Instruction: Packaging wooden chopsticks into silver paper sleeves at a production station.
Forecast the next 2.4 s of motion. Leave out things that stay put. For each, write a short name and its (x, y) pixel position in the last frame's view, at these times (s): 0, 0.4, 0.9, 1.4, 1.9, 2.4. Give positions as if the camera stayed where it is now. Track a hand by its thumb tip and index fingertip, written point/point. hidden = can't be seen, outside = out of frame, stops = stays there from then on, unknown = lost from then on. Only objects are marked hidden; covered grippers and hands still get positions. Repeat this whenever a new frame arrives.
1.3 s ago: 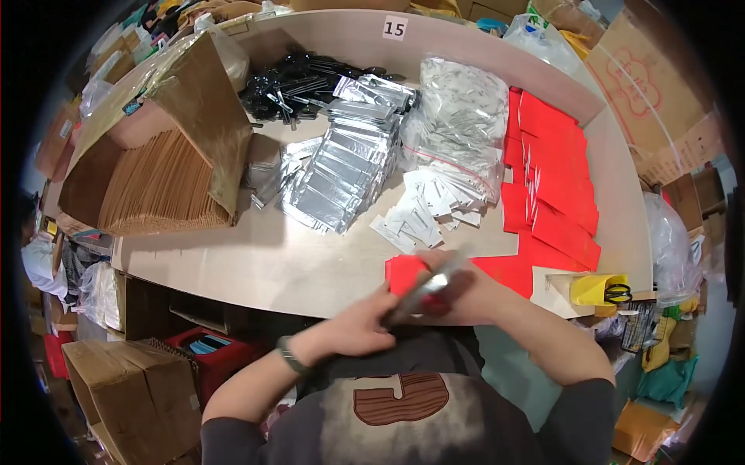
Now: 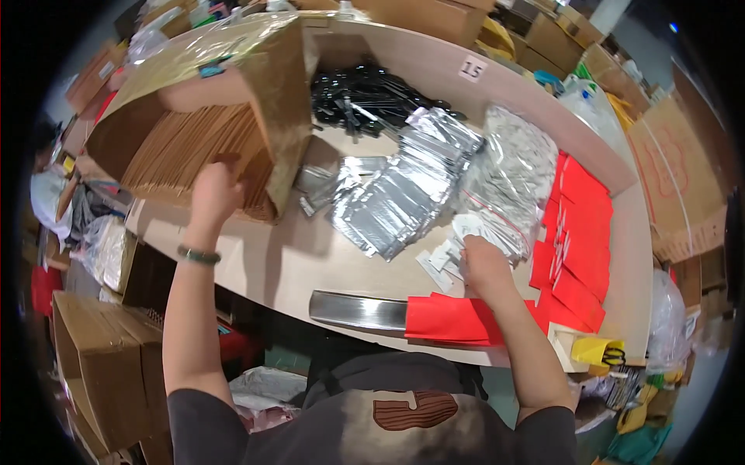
curved metal filling guide: (361, 312) (361, 312) (361, 312) (345, 300) (389, 318) (412, 301)
bunch of red paper sleeves: (468, 321) (468, 321) (468, 321) (467, 325) (514, 310) (508, 319)
pair of wooden chopsticks: hidden hidden (282, 244) (384, 310) hidden hidden
left hand: (239, 177)/(237, 168) (238, 183)/(241, 172) (265, 290)/(266, 284) (363, 309)/(361, 302) (355, 325)/(357, 303) (387, 348)/(382, 327)
right hand: (460, 256)/(464, 248) (450, 234)/(453, 228) (371, 285)/(371, 271) (400, 338)/(405, 313) (444, 319)/(450, 309) (436, 327)/(451, 316)

